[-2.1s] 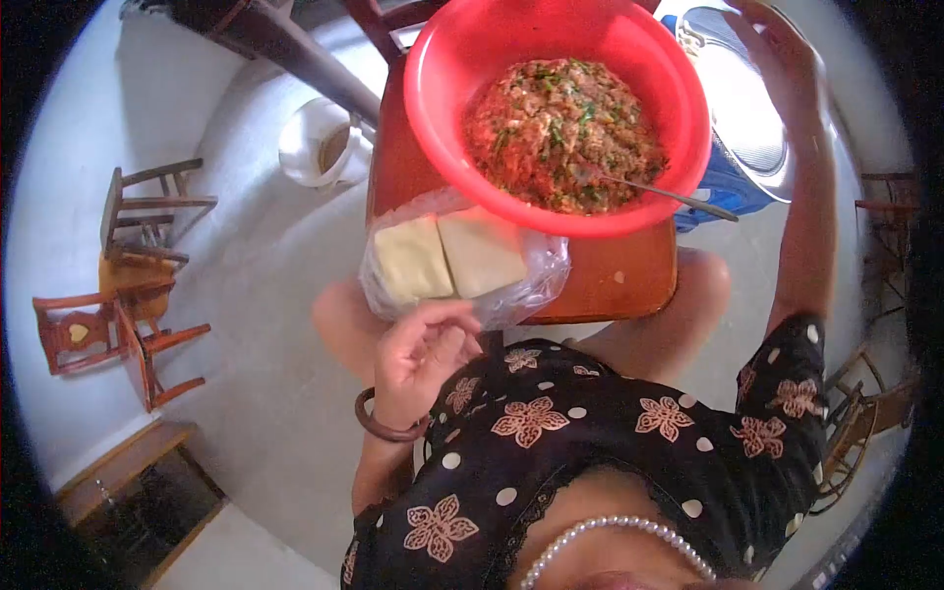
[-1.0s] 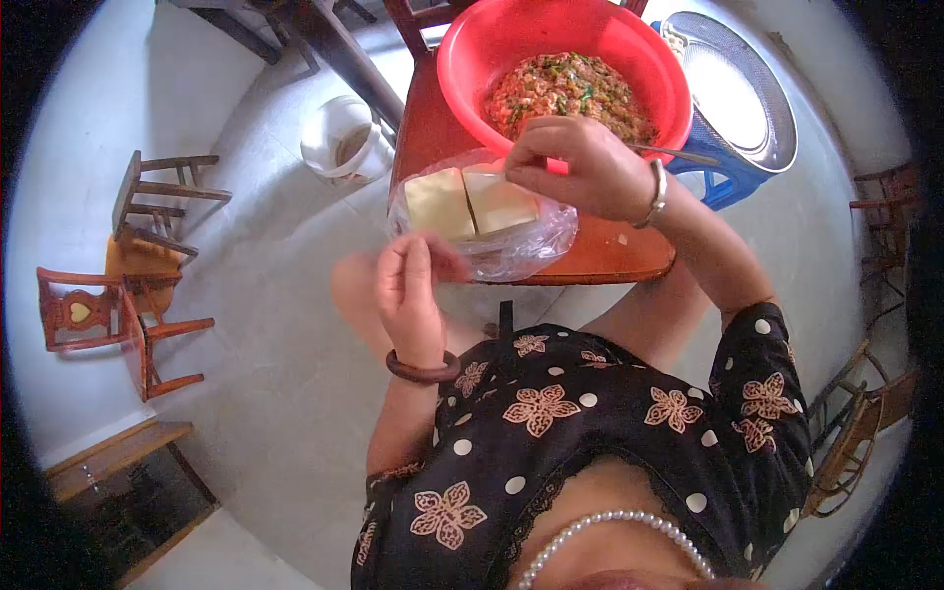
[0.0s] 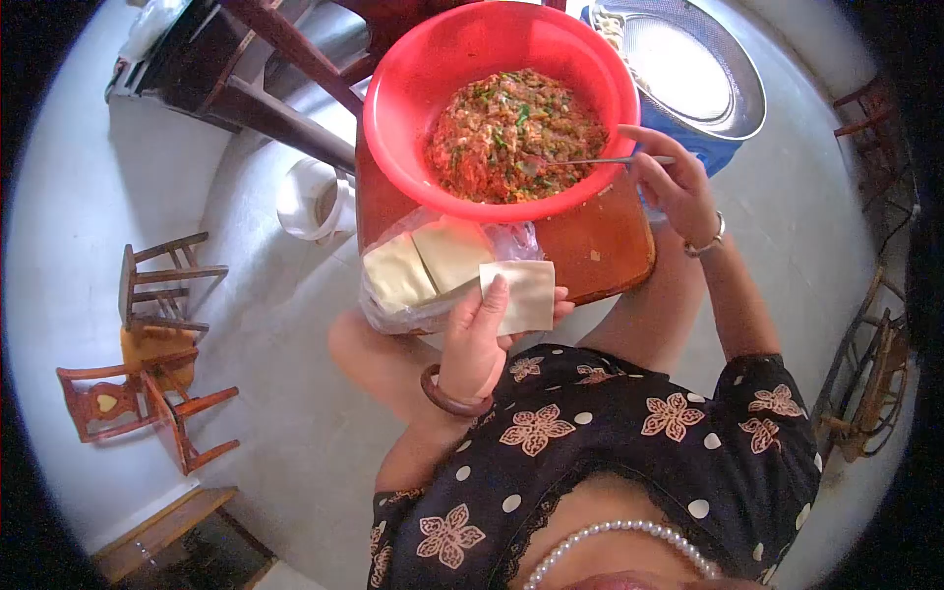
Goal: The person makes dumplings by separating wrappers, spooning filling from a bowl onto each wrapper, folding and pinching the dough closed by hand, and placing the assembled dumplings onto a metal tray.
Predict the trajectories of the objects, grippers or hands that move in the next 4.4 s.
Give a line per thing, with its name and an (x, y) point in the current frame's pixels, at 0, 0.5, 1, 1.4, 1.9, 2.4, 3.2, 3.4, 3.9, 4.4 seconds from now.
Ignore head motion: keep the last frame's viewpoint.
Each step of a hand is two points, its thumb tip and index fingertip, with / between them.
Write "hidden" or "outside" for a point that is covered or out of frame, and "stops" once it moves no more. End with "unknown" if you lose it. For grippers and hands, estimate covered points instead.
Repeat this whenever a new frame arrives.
metal spoon: (597, 161) (571, 167) (560, 174) (572, 181) (589, 176) (569, 251) (598, 165) stops
square dumpling wrapper: (518, 296) (494, 286) (502, 287) (505, 284) (498, 261) (504, 248) (528, 272) (545, 278) (545, 282) (564, 271)
left hand: (507, 284)/(536, 271) (482, 286)/(508, 271) (486, 284)/(516, 270) (493, 278)/(520, 259) (466, 242)/(507, 218) (464, 236)/(513, 207) (513, 259)/(533, 233) (537, 266)/(558, 244) (539, 286)/(561, 274) (549, 291)/(555, 269)
right hand: (637, 159)/(623, 153) (604, 186)/(603, 174) (596, 195)/(594, 181) (605, 174)/(601, 178) (661, 136)/(638, 161) (641, 301)/(630, 285) (609, 263)/(612, 238) (583, 302)/(575, 291) (560, 291)/(558, 275) (569, 294)/(561, 271)

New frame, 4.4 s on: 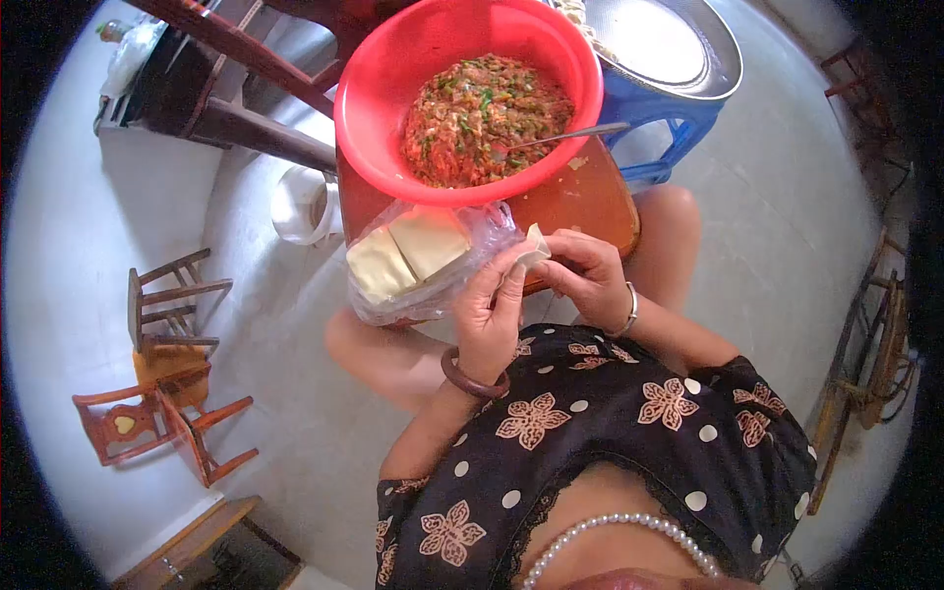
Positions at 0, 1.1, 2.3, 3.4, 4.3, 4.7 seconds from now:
square dumpling wrapper: (531, 249) (541, 277) (540, 264) (703, 66) hidden hidden
left hand: (517, 271)/(523, 249) (536, 287)/(524, 261) (533, 265)/(530, 257) (572, 293)/(580, 274) (561, 321)/(567, 301) (523, 315)/(535, 302)
right hand: (539, 273)/(530, 250) (548, 287)/(541, 265) (553, 269)/(555, 256) (708, 63)/(701, 67) outside (578, 208)/(564, 178)

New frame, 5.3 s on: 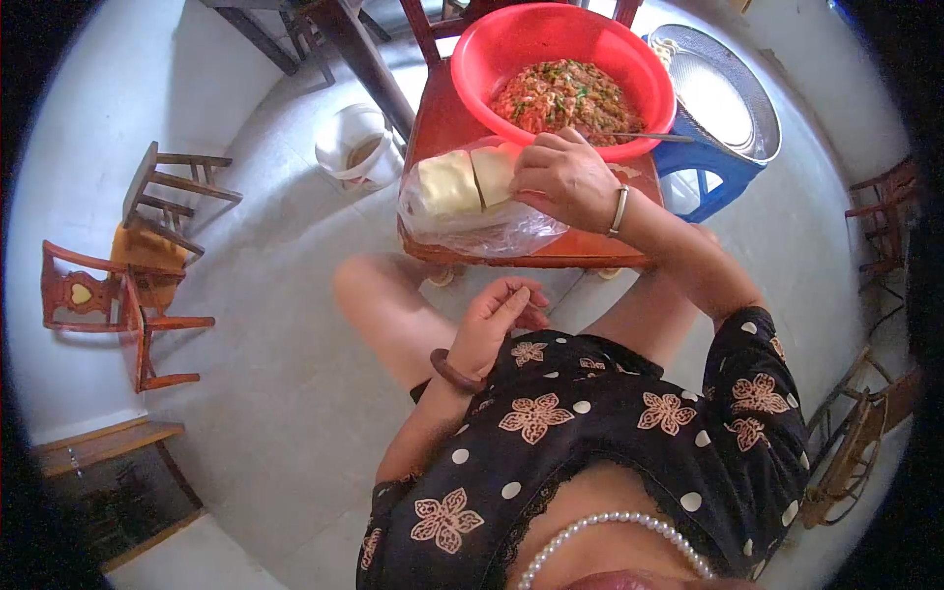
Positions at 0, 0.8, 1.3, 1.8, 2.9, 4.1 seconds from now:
metal spoon: (637, 134) (637, 134) (637, 134) (637, 134) (637, 134) (587, 128)
square dumpling wrapper: (496, 174) (496, 174) (488, 177) (485, 173) (568, 230) (575, 235)
left hand: (522, 293)/(537, 289) (519, 281)/(537, 278) (518, 279)/(537, 276) (517, 273)/(536, 272) (502, 201)/(574, 188) (560, 232)/(584, 237)
right hand: (529, 198)/(522, 190) (522, 193)/(524, 185) (513, 183)/(516, 171) (520, 191)/(518, 176) (577, 200)/(570, 216) (615, 145)/(609, 127)

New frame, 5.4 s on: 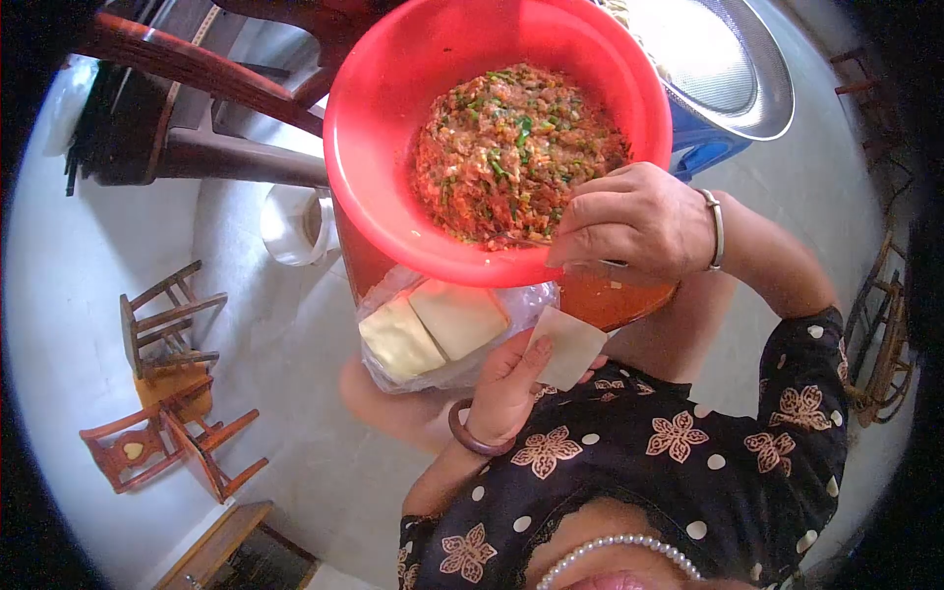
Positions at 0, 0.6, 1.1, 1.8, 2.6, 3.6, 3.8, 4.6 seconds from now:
metal spoon: (531, 243) (560, 228) (606, 197) (594, 203) (579, 200) (599, 195) (598, 186) (576, 276)
square dumpling wrapper: (565, 348) (561, 350) (559, 351) (550, 352) (553, 347) (548, 343) (535, 332) (499, 264)
left hand: (544, 337)/(576, 330) (541, 341)/(572, 329) (539, 337)/(571, 326) (528, 340)/(561, 325) (530, 333)/(562, 322) (523, 331)/(556, 317) (517, 324)/(547, 300) (457, 262)/(502, 216)
right hand: (583, 267)/(566, 254) (604, 225)/(593, 227) (653, 187)/(642, 186) (656, 209)/(645, 205) (646, 197)/(635, 195) (654, 149)/(639, 178) (655, 131)/(638, 161) (647, 310)/(627, 310)

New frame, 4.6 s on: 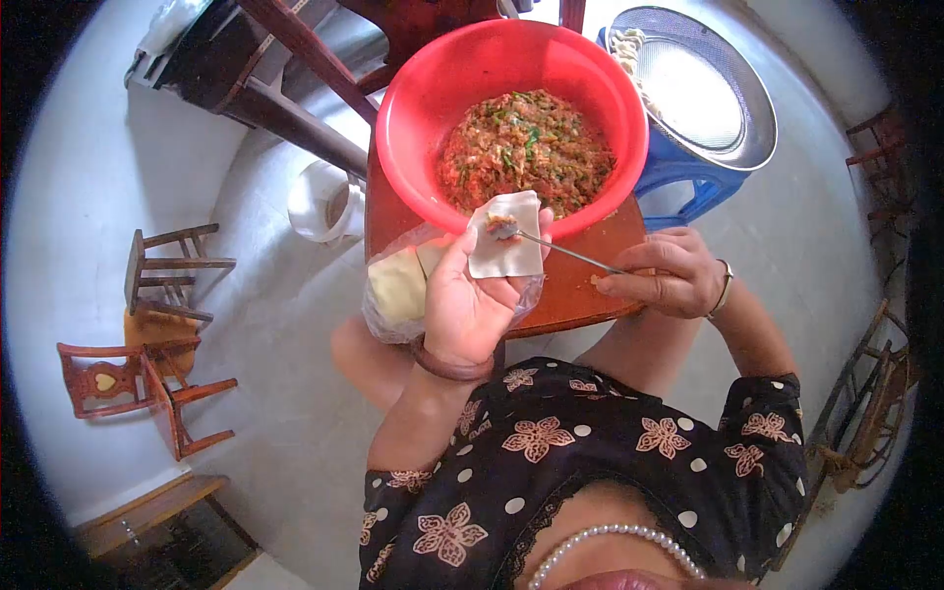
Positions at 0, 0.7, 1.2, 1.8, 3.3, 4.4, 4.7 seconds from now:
metal spoon: (568, 252) (560, 270) (569, 263) (595, 195) stops
square dumpling wrapper: (504, 236) (502, 260) (507, 267) (521, 284) (548, 284) (561, 292) (560, 309)
left hand: (470, 226)/(513, 198) (470, 241)/(514, 223) (482, 251)/(514, 239) (492, 263)/(536, 249) (533, 303)/(542, 287) (540, 299)/(537, 280) (551, 306)/(553, 297)
right hand: (629, 293)/(608, 282) (630, 296)/(604, 294) (633, 285)/(613, 275) (617, 205)/(611, 180) (553, 301)/(540, 283) (569, 302)/(565, 290) (559, 316)/(569, 305)

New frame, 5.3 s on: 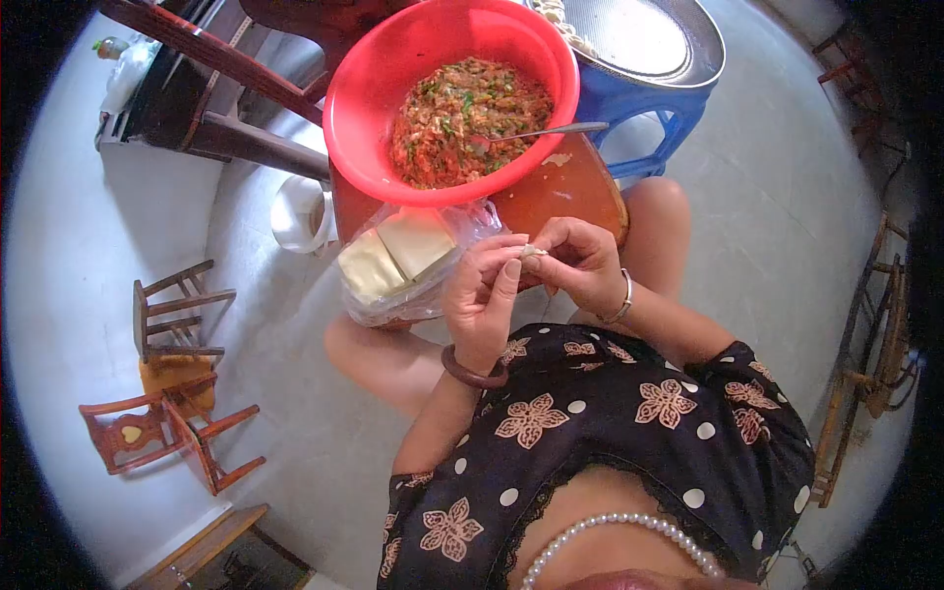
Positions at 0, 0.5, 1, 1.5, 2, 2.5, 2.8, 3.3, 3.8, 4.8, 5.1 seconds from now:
square dumpling wrapper: (529, 257) (522, 266) (530, 281) (565, 226) outside hidden hidden hidden hidden hidden hidden
left hand: (517, 263)/(517, 249) (509, 266)/(516, 260) (514, 272)/(511, 249) (503, 266)/(528, 248) (519, 293)/(541, 291) (529, 287)/(551, 284) (536, 294)/(559, 289) (535, 304)/(556, 299) (530, 301)/(550, 300) (509, 333)/(526, 327) (502, 324)/(523, 319)
right hand: (535, 263)/(527, 251) (534, 272)/(527, 254) (534, 284)/(525, 269) (576, 226)/(576, 220) outside outside outside outside (487, 76)/(460, 46) (440, 219)/(440, 209) (441, 216)/(440, 207)

